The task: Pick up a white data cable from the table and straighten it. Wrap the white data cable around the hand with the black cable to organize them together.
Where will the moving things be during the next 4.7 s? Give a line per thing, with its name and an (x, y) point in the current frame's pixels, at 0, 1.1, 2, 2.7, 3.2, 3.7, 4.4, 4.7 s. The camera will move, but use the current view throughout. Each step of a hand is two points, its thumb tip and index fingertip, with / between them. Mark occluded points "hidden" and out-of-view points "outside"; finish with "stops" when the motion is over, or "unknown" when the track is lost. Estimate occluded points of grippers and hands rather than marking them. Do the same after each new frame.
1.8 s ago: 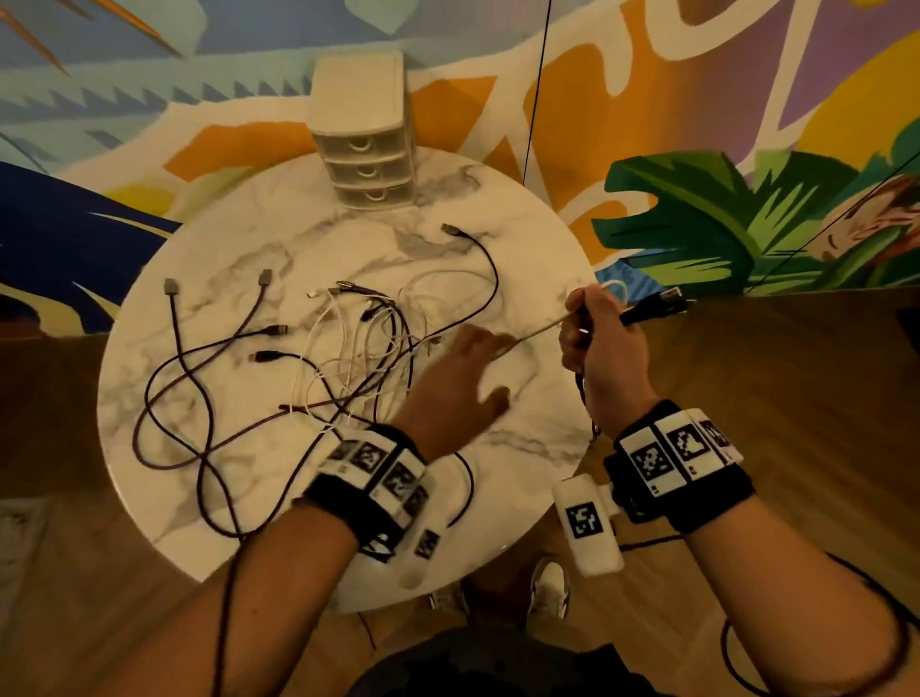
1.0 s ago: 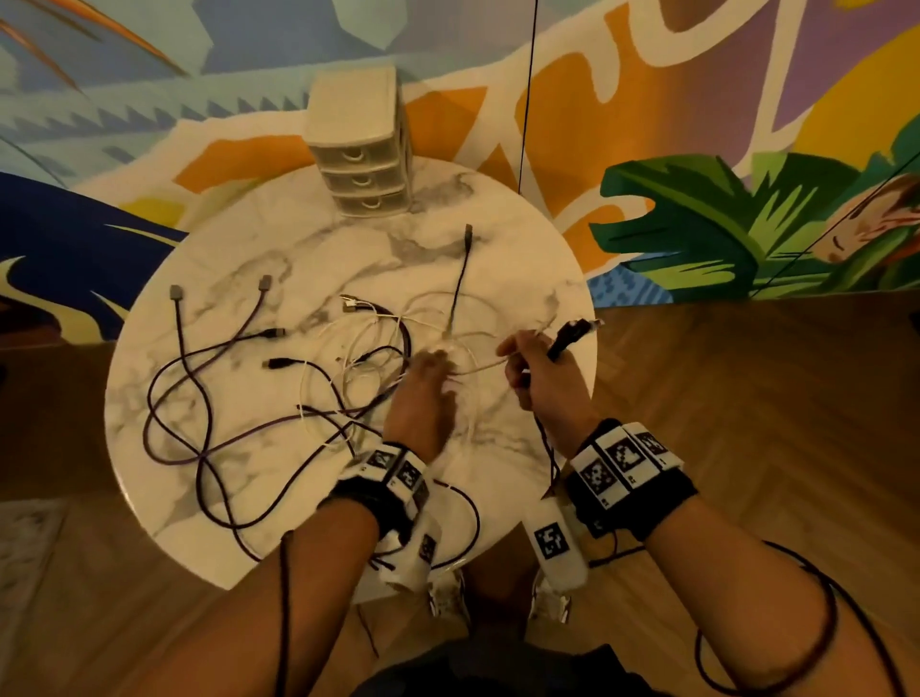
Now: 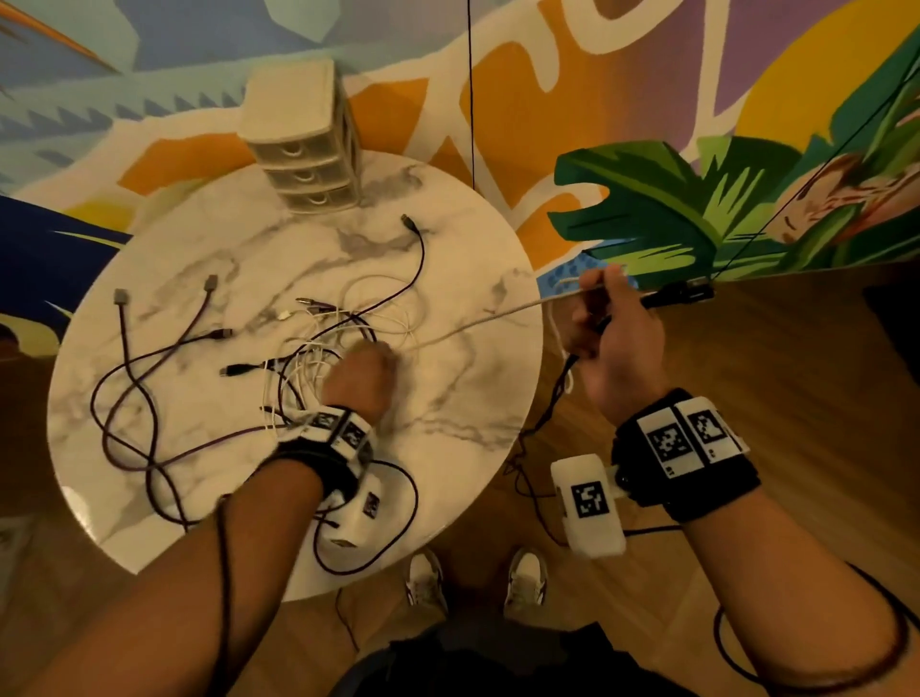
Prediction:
bunch of black cables: (632, 306) (836, 381) (796, 306) (795, 381) (733, 406) (676, 463) (590, 424) (550, 441)
white data cable: (482, 322) (664, 405) (713, 405) (707, 477) hidden hidden hidden hidden
white data cable: (331, 345) (331, 345) (331, 345) (331, 345) (331, 345) (331, 345) (331, 345) (355, 382)
left hand: (393, 355)/(387, 364) (586, 438)/(582, 434) (914, 312)/(854, 331) (820, 391)/(797, 408) (722, 451)/(733, 422) (738, 397)/(713, 386) (555, 370)/(539, 355) (381, 424)/(362, 432)
right hand: (613, 270)/(583, 287) (824, 336)/(754, 354) (667, 423)/(671, 452) (667, 461)/(665, 439) (701, 360)/(649, 372) (645, 404)/(639, 407) (564, 392)/(529, 418) (522, 412)/(496, 460)

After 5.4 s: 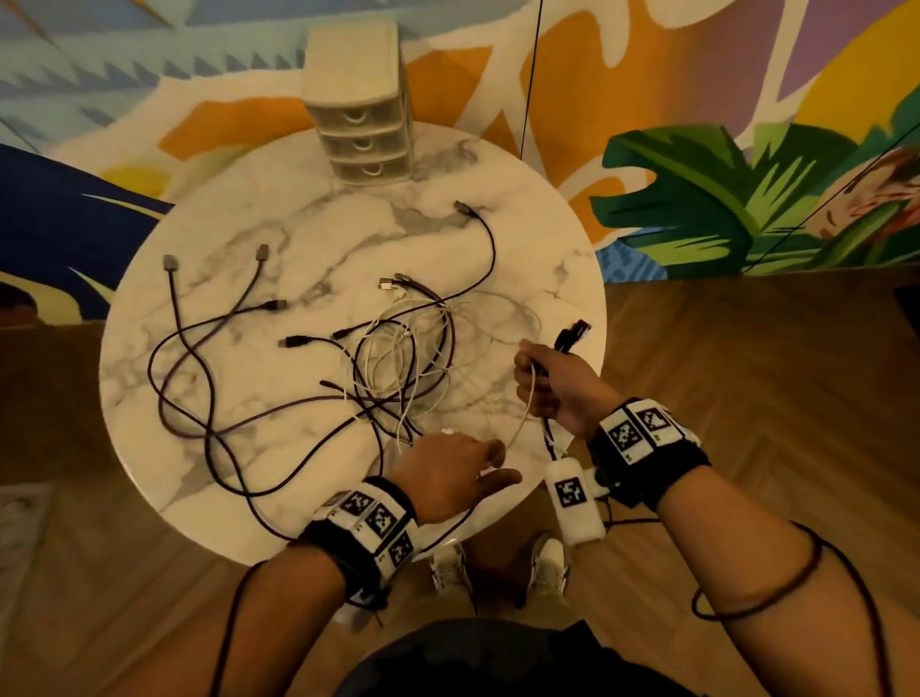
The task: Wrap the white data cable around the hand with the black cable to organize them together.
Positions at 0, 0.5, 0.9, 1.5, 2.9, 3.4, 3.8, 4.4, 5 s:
bunch of black cables: (558, 352) (657, 308) (625, 306) (641, 355) (636, 228) (663, 180) (584, 291) (627, 290) (671, 330)
white data cable: (526, 402) (569, 286) (526, 304) (532, 319) (539, 250) (530, 243) (533, 253) (529, 308) (615, 258)
left hand: (515, 472)/(491, 463) (364, 354)/(355, 363) (473, 351)/(473, 362) (358, 249)/(345, 270) (366, 341)/(331, 314) (432, 346)/(442, 355) (430, 265)/(428, 283) (475, 322)/(471, 337) (540, 256)/(541, 283)
right hand: (523, 338)/(527, 366) (625, 284)/(630, 315) (574, 293)/(591, 330) (611, 338)/(607, 366) (624, 182)/(578, 217) (644, 125)/(597, 168) (559, 256)/(501, 284) (604, 264)/(560, 295) (636, 293)/(596, 320)

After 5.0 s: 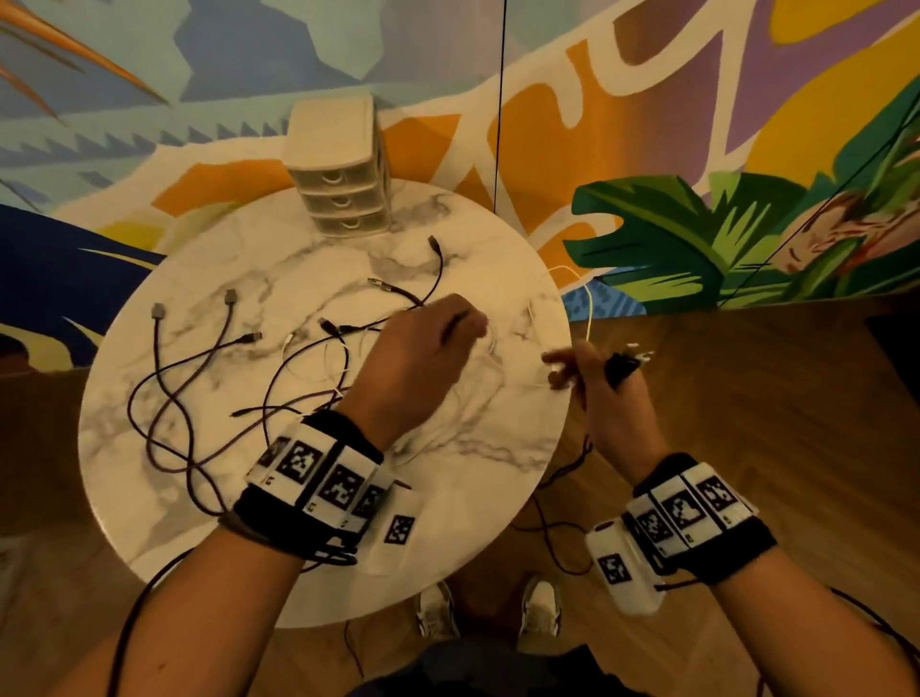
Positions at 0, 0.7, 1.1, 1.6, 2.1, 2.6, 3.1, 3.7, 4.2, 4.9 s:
bunch of black cables: (611, 374) (586, 379) (699, 359) (702, 373) (836, 396) outside outside outside (900, 356) (769, 274)
white data cable: (553, 309) (591, 317) (592, 406) (605, 338) (656, 385) (814, 310) (828, 476) (870, 514) (811, 453) (740, 409)
left hand: (478, 311)/(482, 335) (584, 352)/(604, 342) (553, 451)/(582, 437) (530, 343)/(521, 368) (487, 380)/(476, 398) (707, 319)/(699, 360) (855, 466)/(863, 431) (743, 504)/(733, 443) outside outside
right hand: (577, 340)/(543, 365) (534, 377)/(516, 393) (655, 329)/(583, 325) (655, 343)/(631, 395) (830, 351)/(747, 366) outside/(863, 396) outside/(838, 425) outside/(849, 417) (725, 443)/(769, 472) (703, 479)/(700, 514)

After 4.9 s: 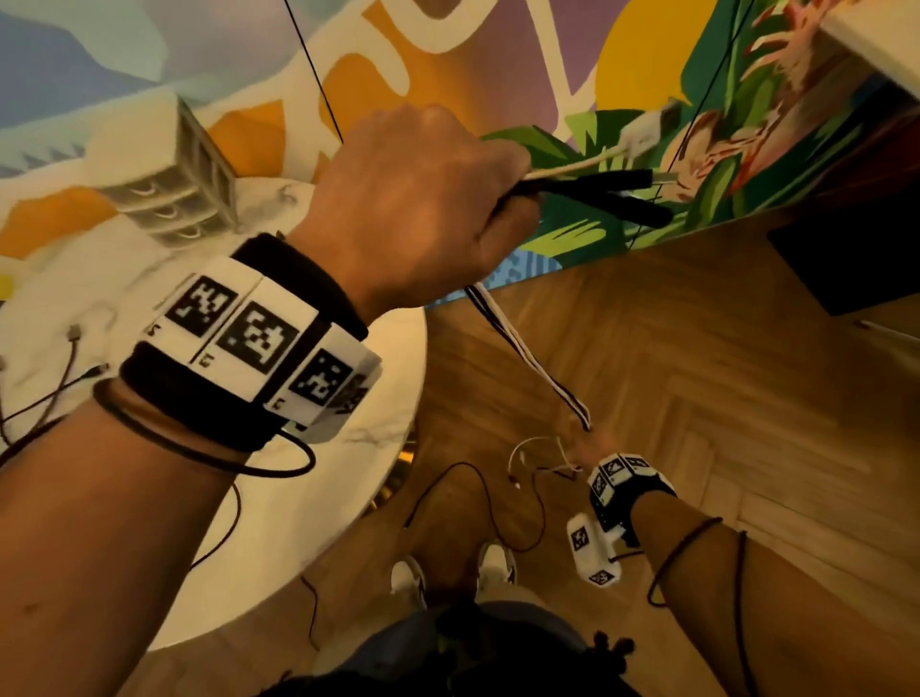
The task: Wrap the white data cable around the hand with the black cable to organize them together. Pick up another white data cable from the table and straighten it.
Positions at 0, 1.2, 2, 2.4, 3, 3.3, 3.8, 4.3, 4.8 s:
bunch of black cables: (517, 208) (449, 338) (409, 401) (395, 394) (340, 387) (287, 360) (353, 409) (222, 379) (260, 401)
white data cable: (217, 416) (217, 416) (217, 416) (209, 405) (191, 386) (198, 372) (196, 370) (155, 378) (181, 391)
left hand: (533, 173)/(482, 208) (432, 336)/(424, 319) (401, 364)/(393, 360) (262, 403)/(262, 410) (233, 397)/(230, 396) (234, 404)/(253, 425) (76, 272)/(96, 278) (216, 359)/(213, 372) (254, 400)/(245, 409)
right hand: (566, 418)/(566, 452) (409, 350)/(379, 357) (392, 411)/(389, 412) (363, 390)/(339, 402) (309, 378)/(289, 429) (256, 359)/(263, 388) (330, 411)/(338, 442) (185, 374)/(164, 330) (238, 395)/(230, 391)

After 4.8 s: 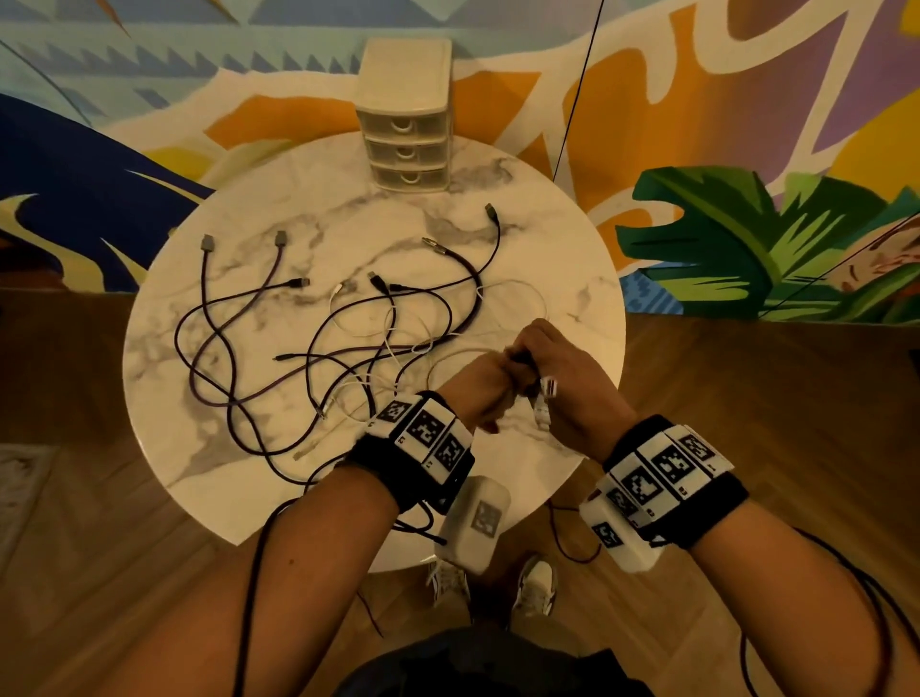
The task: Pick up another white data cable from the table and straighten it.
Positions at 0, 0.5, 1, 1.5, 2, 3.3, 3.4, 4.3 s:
bunch of black cables: (540, 388) (566, 399) (611, 300) (594, 365) (625, 363) (636, 426) (631, 423) (656, 353)
white data cable: (474, 354) (473, 329) (559, 367) (574, 418) (589, 448) hidden hidden hidden
left hand: (523, 382)/(529, 392) (380, 228)/(411, 245) (553, 380)/(550, 414) (558, 286)/(574, 304) (617, 349)/(620, 344) (696, 370)/(677, 358) (696, 372)/(679, 356) (715, 370)/(680, 367)
right hand: (515, 373)/(515, 368) (561, 410)/(564, 412) (586, 268)/(545, 305) (559, 335)/(541, 393) (583, 367)/(578, 394) (602, 378)/(599, 383) (604, 381)/(587, 358) (628, 378)/(619, 352)

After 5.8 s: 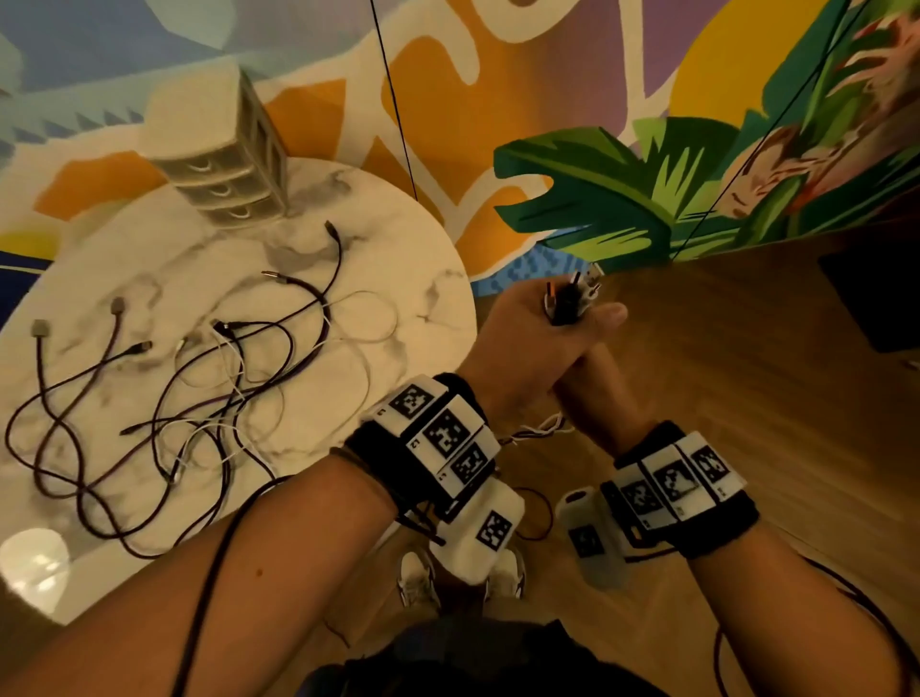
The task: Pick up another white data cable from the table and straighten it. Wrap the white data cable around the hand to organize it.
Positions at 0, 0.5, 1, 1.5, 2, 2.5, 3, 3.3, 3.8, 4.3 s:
bunch of black cables: (566, 309) (539, 437) (494, 374) (414, 408) (392, 431) (375, 433) (376, 334) (332, 437) (457, 332) (456, 410)
black data cable: (194, 358) (194, 358) (194, 358) (194, 358) (164, 389) (137, 393) (368, 447) (340, 397) (446, 396) (461, 398)
left hand: (616, 303)/(600, 328) (570, 314)/(559, 293) (533, 357)/(510, 318) (255, 560)/(262, 544) (146, 466)/(147, 482) (124, 419)/(128, 441) (296, 507)/(292, 506) (299, 349)/(326, 359) (399, 446)/(403, 478) (436, 356)/(445, 374)

